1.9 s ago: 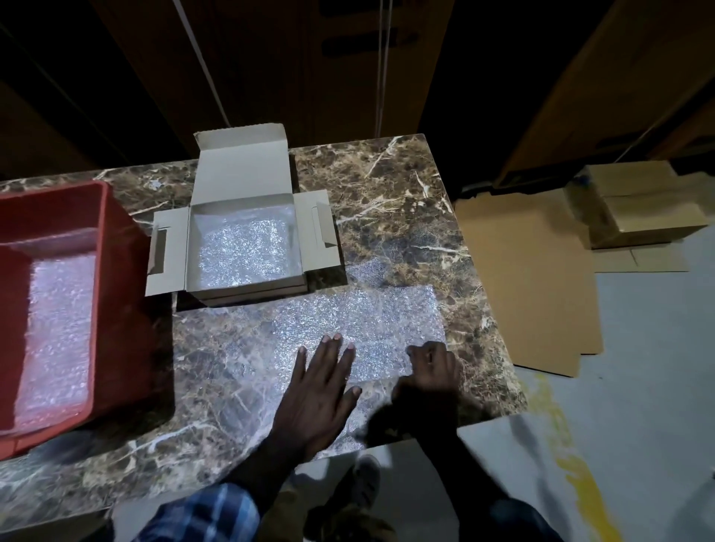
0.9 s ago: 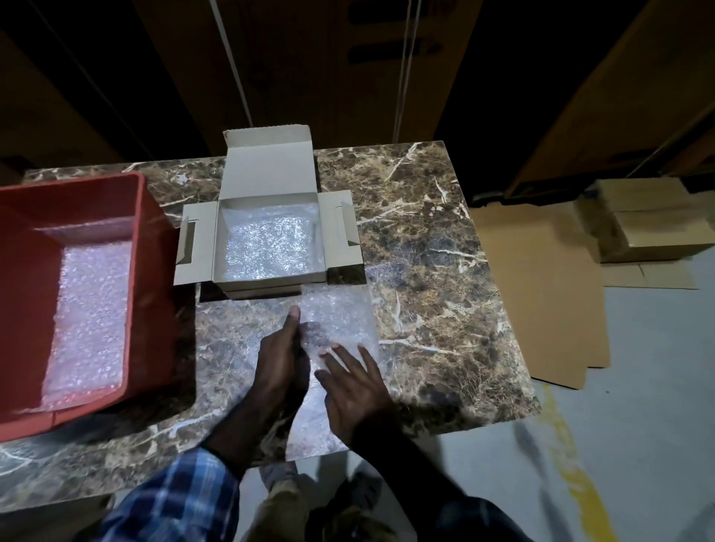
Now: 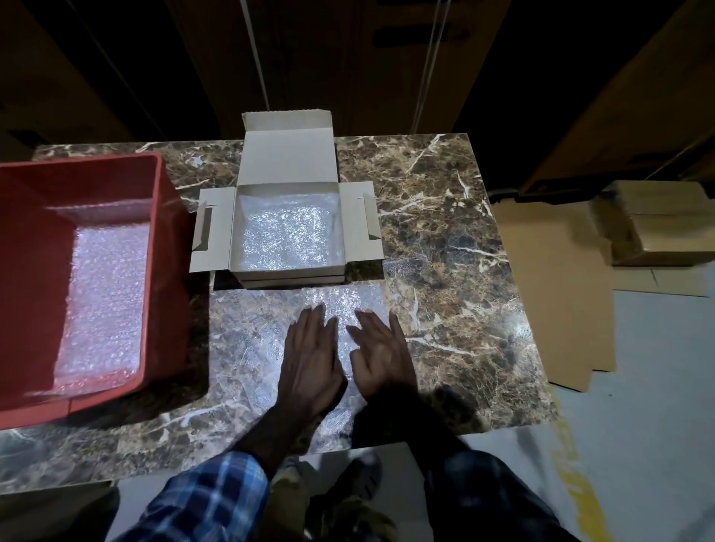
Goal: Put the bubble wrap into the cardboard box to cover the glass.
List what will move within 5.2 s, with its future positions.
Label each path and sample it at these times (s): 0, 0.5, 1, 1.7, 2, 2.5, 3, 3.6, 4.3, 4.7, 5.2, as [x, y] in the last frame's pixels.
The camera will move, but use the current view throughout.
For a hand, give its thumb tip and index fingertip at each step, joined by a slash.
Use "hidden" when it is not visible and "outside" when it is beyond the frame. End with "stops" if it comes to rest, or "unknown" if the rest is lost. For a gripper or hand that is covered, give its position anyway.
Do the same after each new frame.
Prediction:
clear bubble wrap sheet: [344, 330] [341, 333] [347, 332] [333, 324] [302, 255] [287, 230] [290, 236] [293, 238] [296, 240] [289, 233] [282, 231]
left hand: [332, 357]/[333, 320] [334, 360]/[320, 315] [334, 357]/[315, 313] [326, 322]/[285, 260] [273, 251]/[256, 228] [261, 228]/[250, 188] [272, 256]/[272, 198] [275, 267]/[279, 200] [259, 261]/[272, 200] [245, 239]/[250, 191] [89, 333]/[99, 311]
right hand: [357, 348]/[352, 326] [357, 340]/[375, 304] [390, 333]/[399, 319] [354, 321]/[358, 311] [337, 245]/[337, 231] [322, 233]/[312, 181] [297, 260]/[296, 205] [296, 267]/[298, 201] [315, 269]/[316, 193] [307, 229]/[316, 193] [173, 315]/[170, 302]

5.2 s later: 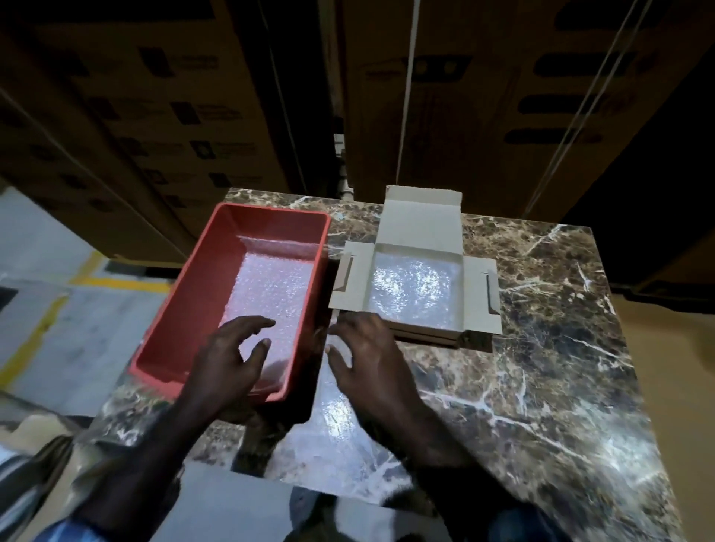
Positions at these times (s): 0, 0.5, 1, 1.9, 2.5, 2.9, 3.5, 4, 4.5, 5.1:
clear bubble wrap sheet: [265, 307] [271, 310] [273, 313] [259, 317] [255, 292] [310, 234] [522, 341] [488, 463] [477, 450] [458, 434]
left hand: [267, 341]/[274, 325] [224, 364]/[233, 352] [227, 358]/[232, 343] [234, 322]/[238, 296] [211, 243]/[215, 239] [268, 220]/[268, 201] [473, 360]/[510, 336] [470, 502]/[470, 471] [445, 433]/[428, 452] [429, 426]/[429, 425]
right hand: [333, 343]/[332, 332] [258, 381]/[258, 355] [265, 368]/[266, 344] [247, 307]/[257, 323] [262, 261]/[258, 246] [345, 214]/[333, 202] [612, 385]/[586, 366] [522, 495]/[536, 521] [506, 439]/[509, 430] [511, 410]/[497, 402]

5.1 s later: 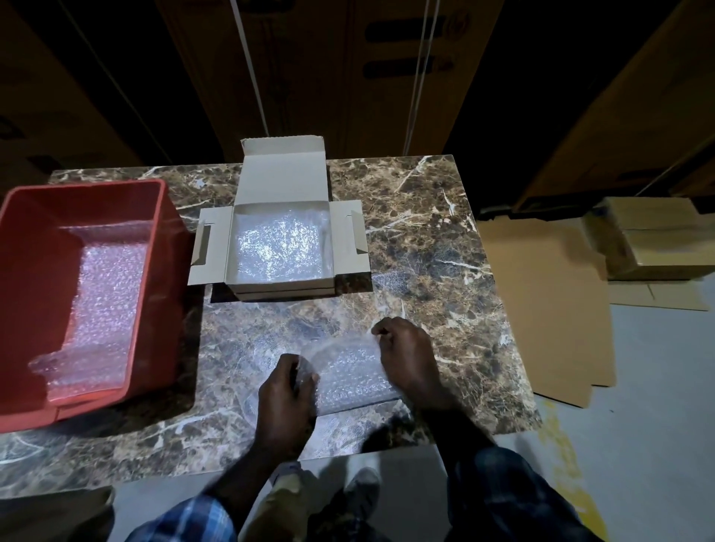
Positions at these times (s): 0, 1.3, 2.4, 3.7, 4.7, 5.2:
clear bubble wrap sheet: [349, 374] [355, 386] [349, 382] [352, 349] [353, 349] [341, 305]
left hand: [314, 376]/[309, 375] [327, 369]/[328, 335] [352, 414]/[349, 371] [311, 357]/[308, 371] [324, 368]/[319, 349] [296, 311]/[303, 297]
right hand: [389, 339]/[376, 335] [392, 369]/[393, 348] [371, 378]/[385, 344] [385, 361]/[383, 353] [377, 366]/[386, 347] [389, 307]/[379, 293]

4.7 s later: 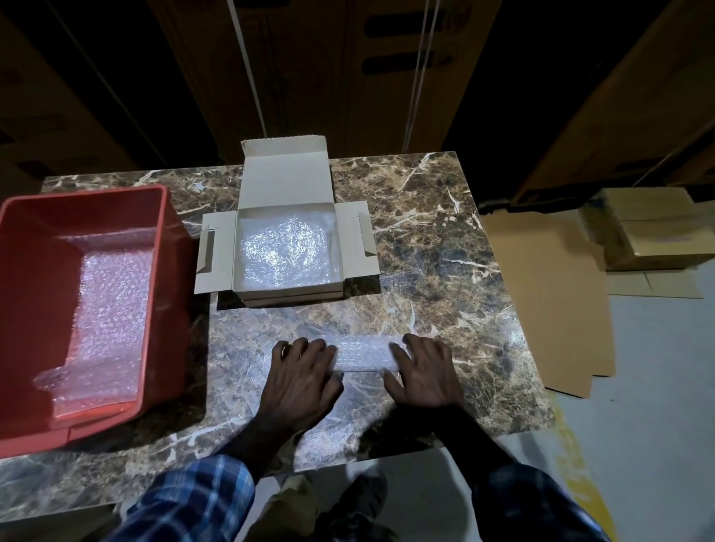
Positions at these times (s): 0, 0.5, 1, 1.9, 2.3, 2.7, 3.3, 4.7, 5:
clear bubble wrap sheet: [364, 353] [353, 310] [283, 197] [287, 218] stops
clear bubble wrap sheet: [107, 326] [107, 326] [107, 326] [107, 326] [107, 326] [107, 326] [107, 326] [94, 322] [41, 297]
left hand: [337, 374]/[330, 354] [307, 318]/[313, 303] [227, 206]/[235, 193] [253, 226]/[250, 226] [269, 224]/[260, 222] [271, 227]/[266, 221] [272, 236]/[269, 220] [76, 336]/[62, 335] outside
right hand: [389, 370]/[397, 349] [401, 310]/[391, 297] [340, 205]/[327, 186] [318, 208]/[318, 219] [310, 220]/[306, 213] [296, 224]/[310, 223] [300, 233]/[305, 207] [123, 351]/[111, 304] [80, 270]/[76, 253]

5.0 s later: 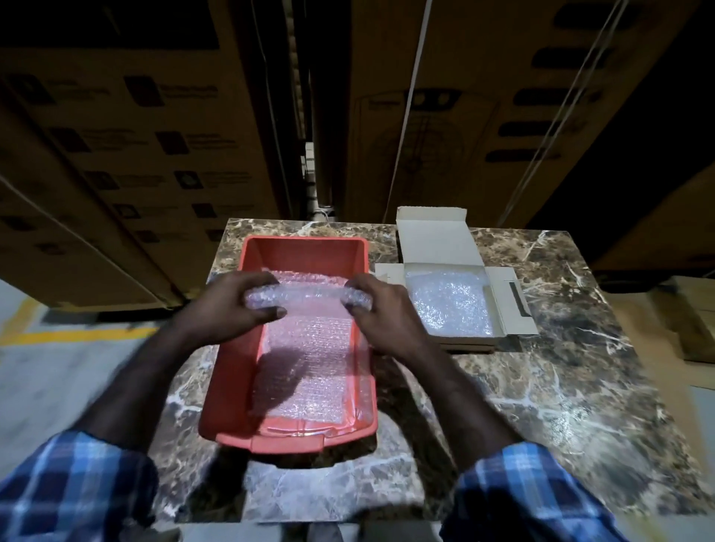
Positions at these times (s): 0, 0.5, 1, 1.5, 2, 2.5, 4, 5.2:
clear bubble wrap sheet: [311, 318] [461, 243] [613, 343] [560, 425] [557, 421] [546, 414] [543, 410] [542, 409]
left hand: [288, 313]/[283, 295] [421, 248]/[447, 225] [616, 362]/[633, 329] [503, 456]/[534, 449] [541, 414]/[530, 447] [516, 431]/[520, 449] [535, 425]/[522, 411] [527, 478]/[522, 432]
right hand: [349, 301]/[344, 287] [542, 231]/[534, 218] outside [646, 487]/[629, 471] [619, 427]/[605, 408] [602, 423]/[599, 422] [584, 388]/[592, 367] [578, 461]/[561, 442]

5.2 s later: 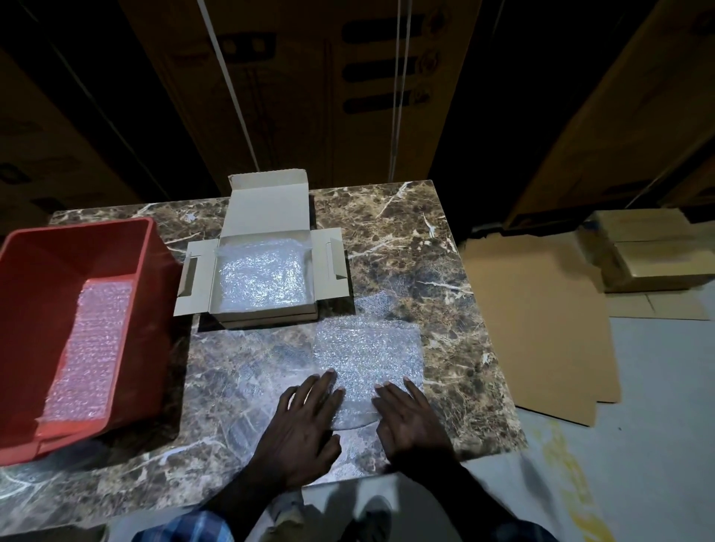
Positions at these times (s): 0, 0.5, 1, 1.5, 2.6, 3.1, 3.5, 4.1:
clear bubble wrap sheet: [369, 370] [365, 372] [350, 380] [350, 382] [347, 383] [348, 371] [343, 369] [346, 377]
left hand: [332, 443]/[338, 397] [319, 413]/[329, 400] [300, 368]/[293, 388] [305, 361]/[295, 372] [333, 415]/[316, 363] [326, 379]/[316, 392] [312, 354]/[302, 362] [317, 373]/[318, 355]
right hand: [384, 419]/[376, 401] [393, 426]/[385, 402] [397, 377]/[409, 395] [395, 363]/[403, 377] [363, 418]/[374, 368] [377, 375]/[377, 382] [373, 354]/[377, 349] [371, 376]/[378, 369]

